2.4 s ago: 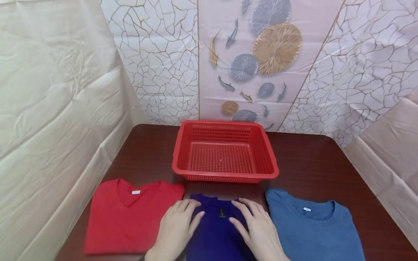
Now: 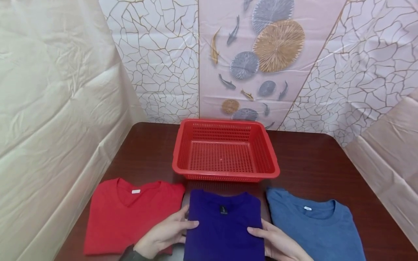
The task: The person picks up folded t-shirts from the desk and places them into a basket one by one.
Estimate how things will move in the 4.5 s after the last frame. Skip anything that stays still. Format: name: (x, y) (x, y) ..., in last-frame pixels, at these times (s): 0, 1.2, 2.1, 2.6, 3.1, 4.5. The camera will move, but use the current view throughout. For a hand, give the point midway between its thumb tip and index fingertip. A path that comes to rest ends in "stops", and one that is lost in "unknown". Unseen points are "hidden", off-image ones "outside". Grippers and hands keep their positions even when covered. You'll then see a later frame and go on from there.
folded dark purple t-shirt: (224, 229) (228, 188) (227, 149) (226, 144) (224, 152) (223, 156)
left hand: (202, 212) (198, 172) (207, 140) (209, 136) (208, 142) (216, 163)
right hand: (249, 220) (257, 181) (253, 146) (250, 139) (248, 147) (238, 164)

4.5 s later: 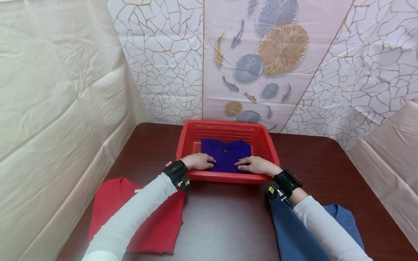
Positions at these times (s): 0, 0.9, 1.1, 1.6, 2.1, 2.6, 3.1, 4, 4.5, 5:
folded red t-shirt: (153, 226) (153, 226) (153, 226) (153, 226) (153, 226) (136, 216) (135, 216) (135, 219) (139, 214) (159, 192)
left hand: (219, 164) (210, 173) (197, 184) (157, 196) (115, 196) (108, 195) (118, 203) (111, 206) unknown
right hand: (241, 166) (223, 180) (213, 190) (193, 203) (186, 204) (180, 207) (174, 202) (171, 205) (177, 198) (199, 179)

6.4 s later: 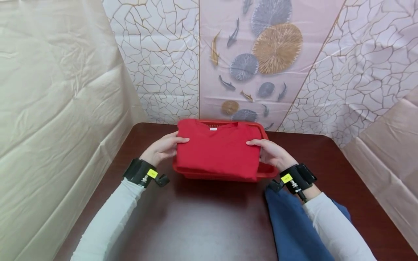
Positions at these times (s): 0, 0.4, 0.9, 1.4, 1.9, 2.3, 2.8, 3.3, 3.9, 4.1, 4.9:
folded steel-blue t-shirt: (297, 228) (297, 228) (297, 228) (297, 228) (297, 228) (297, 228) (297, 228) (297, 228) (297, 228) (313, 230) (313, 228)
left hand: (194, 135) (200, 134) (205, 141) (201, 138) (216, 160) (215, 162) (235, 158) (269, 191) (273, 192) (271, 195) (279, 201)
right hand: (250, 142) (253, 139) (256, 142) (255, 144) (240, 162) (241, 163) (251, 162) (287, 192) (344, 210) (349, 222) (339, 223)

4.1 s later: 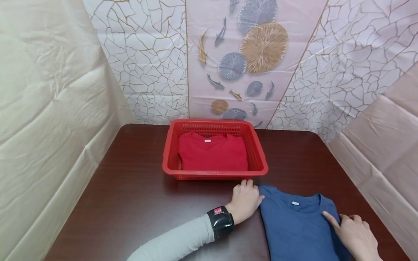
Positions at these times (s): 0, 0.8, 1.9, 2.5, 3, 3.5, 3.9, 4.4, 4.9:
folded steel-blue t-shirt: (301, 227) (302, 225) (315, 223) (312, 212) (278, 191) (242, 170) (227, 157) (216, 150) (214, 152)
left hand: (261, 193) (270, 197) (288, 193) (280, 177) (253, 160) (223, 147) (207, 138) (195, 133) (192, 140)
right hand: (335, 215) (326, 216) (339, 220) unknown

